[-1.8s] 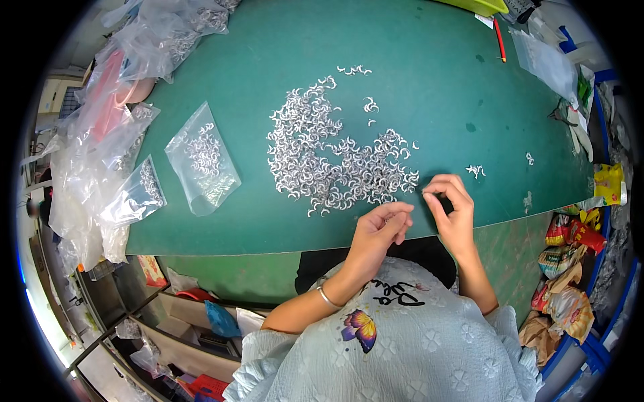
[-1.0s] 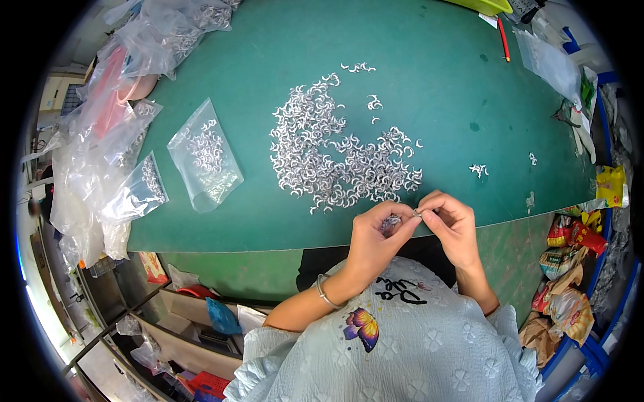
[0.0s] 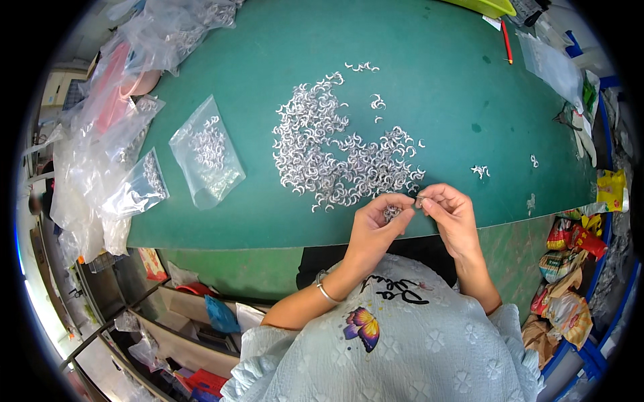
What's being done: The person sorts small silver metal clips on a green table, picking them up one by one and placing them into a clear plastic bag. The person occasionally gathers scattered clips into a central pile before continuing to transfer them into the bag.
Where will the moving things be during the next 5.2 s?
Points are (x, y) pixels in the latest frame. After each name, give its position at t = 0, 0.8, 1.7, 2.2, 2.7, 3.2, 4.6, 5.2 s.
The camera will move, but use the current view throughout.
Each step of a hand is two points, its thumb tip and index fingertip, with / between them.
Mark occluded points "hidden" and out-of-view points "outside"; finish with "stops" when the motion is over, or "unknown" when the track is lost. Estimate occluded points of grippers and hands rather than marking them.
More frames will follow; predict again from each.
handful of silver clips: (391, 212) (392, 216) (397, 229) (395, 204) (395, 213) (400, 218) (389, 220) (388, 218)
curved silver clip: (419, 202) (419, 212) (405, 225) hidden hidden hidden hidden hidden
curved silver clip: hidden hidden (421, 172) (418, 195) (422, 207) (423, 216) (416, 214) (405, 216)
left hand: (410, 213)/(411, 203) (413, 214)/(416, 206) (402, 221)/(412, 217) (414, 201)/(416, 194) (418, 215)/(417, 205) (418, 221)/(419, 216) (413, 222)/(415, 209) (400, 213)/(402, 213)
right hand: (423, 202)/(421, 196) (419, 216)/(419, 210) (431, 178)/(431, 170) (423, 202)/(426, 196) (425, 212)/(426, 205) (424, 218)/(427, 213) (419, 219)/(420, 212) (432, 199)/(434, 189)

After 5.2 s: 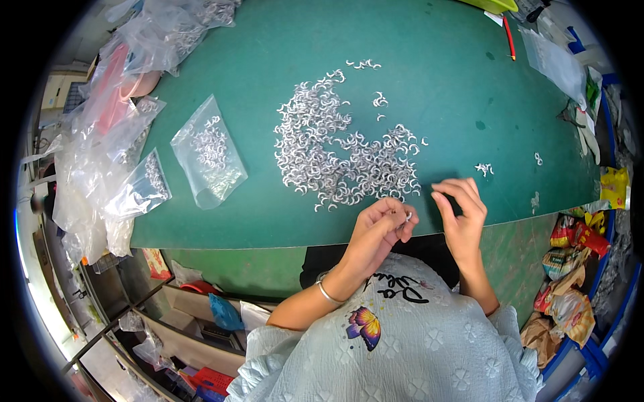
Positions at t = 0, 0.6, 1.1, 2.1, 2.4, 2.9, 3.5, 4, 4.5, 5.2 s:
handful of silver clips: (391, 218) (390, 215) (391, 222) (386, 217) (391, 221) (396, 218) (401, 220) (404, 219) (393, 204) (400, 224)
curved silver clip: hidden (423, 198) (420, 217) hidden hidden hidden hidden hidden hidden hidden
curved silver clip: hidden hidden hidden (415, 190) (423, 210) (422, 215) (421, 220) hidden hidden hidden
curved silver clip: (425, 142) (425, 142) (425, 142) (425, 142) (425, 142) (425, 142) (425, 142) (425, 142) (417, 197) (410, 215)
left hand: (403, 213)/(405, 212) (407, 216)/(410, 211) (416, 221)/(417, 213) (402, 211)/(400, 216) (411, 215)/(408, 211) (415, 220)/(416, 212) (415, 222)/(412, 221) (412, 221)/(418, 220) (413, 205)/(415, 191) (406, 211)/(410, 212)
right hand: (436, 198)/(438, 188) (428, 198)/(427, 195) (422, 222)/(424, 213) (422, 195)/(424, 190) (428, 205)/(424, 203) (423, 221)/(427, 212) (428, 215)/(427, 209) (429, 148)/(435, 145) (424, 206)/(426, 200) (424, 192)/(425, 189)

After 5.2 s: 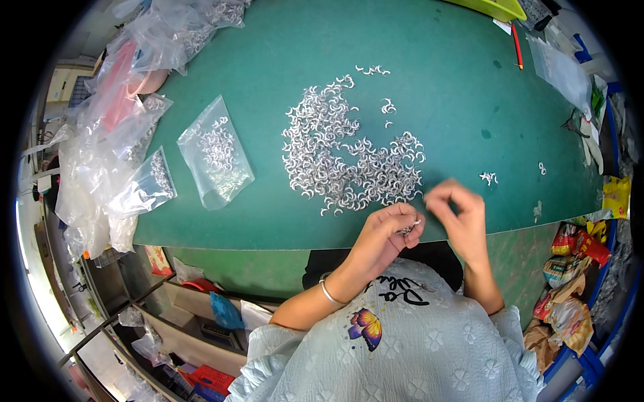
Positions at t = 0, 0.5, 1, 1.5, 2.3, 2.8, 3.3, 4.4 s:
handful of silver clips: (404, 230) (403, 226) hidden hidden hidden hidden (359, 227) (351, 243)
curved silver clip: hidden hidden hidden hidden hidden hidden (366, 158) (371, 236)
left hand: (411, 218)/(415, 219) (409, 209)/(421, 208) (417, 210)/(429, 208) (402, 208)/(415, 201) (389, 219)/(402, 218) (385, 218)/(399, 216) (374, 221)/(382, 211) (370, 241)/(367, 241)
right hand: (429, 199)/(431, 196) (430, 173)/(431, 169) (427, 162)/(428, 155) (398, 135)/(392, 106) (386, 177)/(381, 169) (360, 112)/(356, 106) (373, 163)/(367, 158) (377, 240)/(376, 235)

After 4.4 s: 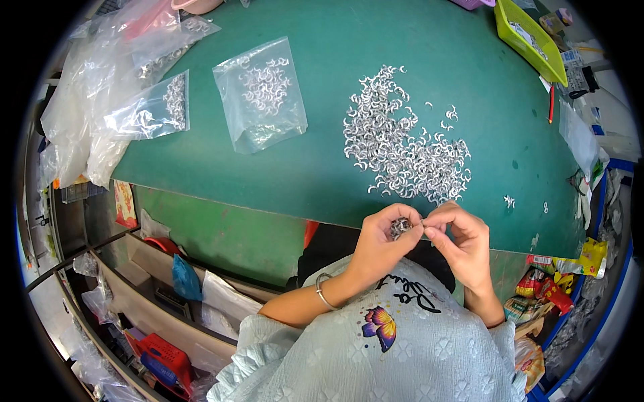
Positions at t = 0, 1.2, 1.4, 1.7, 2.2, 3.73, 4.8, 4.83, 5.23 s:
handful of silver clips: (399, 227) (382, 209) (382, 198) (399, 209) (411, 226) (384, 204) (382, 208) (378, 207) (376, 218)
curved silver clip: hidden (404, 154) (414, 185) (431, 204) (444, 220) hidden hidden hidden hidden
left hand: (421, 229)/(418, 228) (402, 204)/(410, 201) (403, 199)/(402, 186) (425, 212)/(427, 195) (436, 228)/(439, 215) (405, 200)/(408, 194) (400, 202)/(407, 196) (398, 201)/(405, 196) (392, 213)/(398, 208)
right hand: (427, 229)/(429, 223) (410, 162)/(410, 154) (419, 190)/(421, 179) (434, 211)/(440, 199) (447, 226)/(454, 215) (447, 183)/(446, 179) (393, 165)/(388, 140) (395, 168)/(389, 144) (422, 178)/(425, 167)

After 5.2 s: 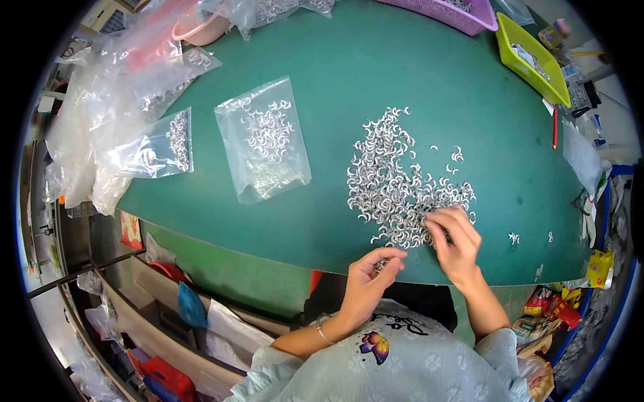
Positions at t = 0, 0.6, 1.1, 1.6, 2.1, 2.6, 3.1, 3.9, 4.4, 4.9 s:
handful of silver clips: (381, 265) (389, 275) (394, 280) (407, 262) (411, 262) (411, 269) (411, 273) (411, 267) stops
curved silver clip: hidden hidden (450, 226) (434, 255) (436, 260) (438, 268) (440, 274) (417, 264) hidden hidden
curved silver clip: hidden hidden hidden hidden hidden hidden hidden hidden (453, 244) (442, 261)
left hand: (397, 261)/(403, 255) (406, 274)/(413, 267) (411, 279)/(418, 270) (427, 264)/(429, 247) (428, 264)/(430, 256) (431, 273)/(434, 262) (431, 278)/(435, 270) (421, 268)/(430, 265) (427, 263)/(435, 254) (434, 267)/(438, 258)
right hand: (428, 225)/(431, 215) (430, 228)/(430, 218) (452, 229)/(453, 222) (436, 254)/(437, 247) (433, 267)/(440, 256) (441, 273)/(447, 265) (439, 278)/(446, 269) (447, 224)/(452, 215) (453, 249)/(459, 243) (442, 269)/(449, 261)

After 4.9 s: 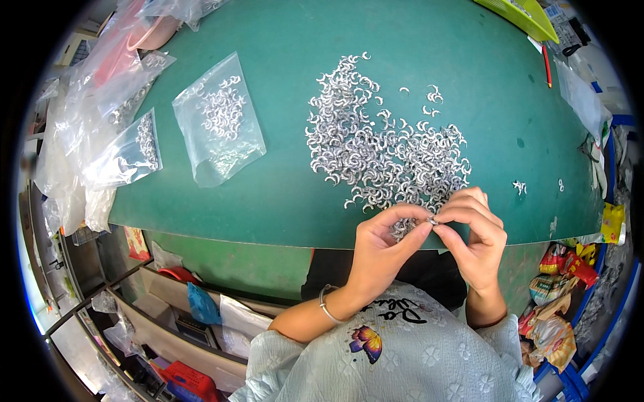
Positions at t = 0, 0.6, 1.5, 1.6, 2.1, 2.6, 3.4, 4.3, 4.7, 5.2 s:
handful of silver clips: (401, 229) (401, 235) (395, 227) (396, 225) (401, 224) (404, 230) (399, 232) (413, 231) (417, 242) (417, 233)
curved silver clip: hidden hidden (445, 168) (454, 166) (437, 217) (438, 224) (414, 230) hidden hidden hidden
curved silver clip: hidden hidden hidden hidden hidden hidden (457, 184) (444, 224) (438, 221) hidden
left hand: (424, 228)/(427, 217) (428, 235)/(430, 223) (414, 221)/(426, 219) (416, 219)/(426, 214) (427, 227)/(426, 211) (428, 230)/(427, 227) (415, 236)/(422, 223) (431, 229)/(440, 225) (426, 218)/(439, 222) (419, 215)/(433, 219)
right hand: (433, 230)/(439, 219) (440, 232)/(446, 222) (450, 174)/(453, 165) (457, 175)/(459, 164) (443, 219)/(440, 208) (437, 230)/(440, 219) (458, 192)/(459, 181) (444, 231)/(446, 214) (463, 188)/(464, 174) (457, 179)/(461, 174)

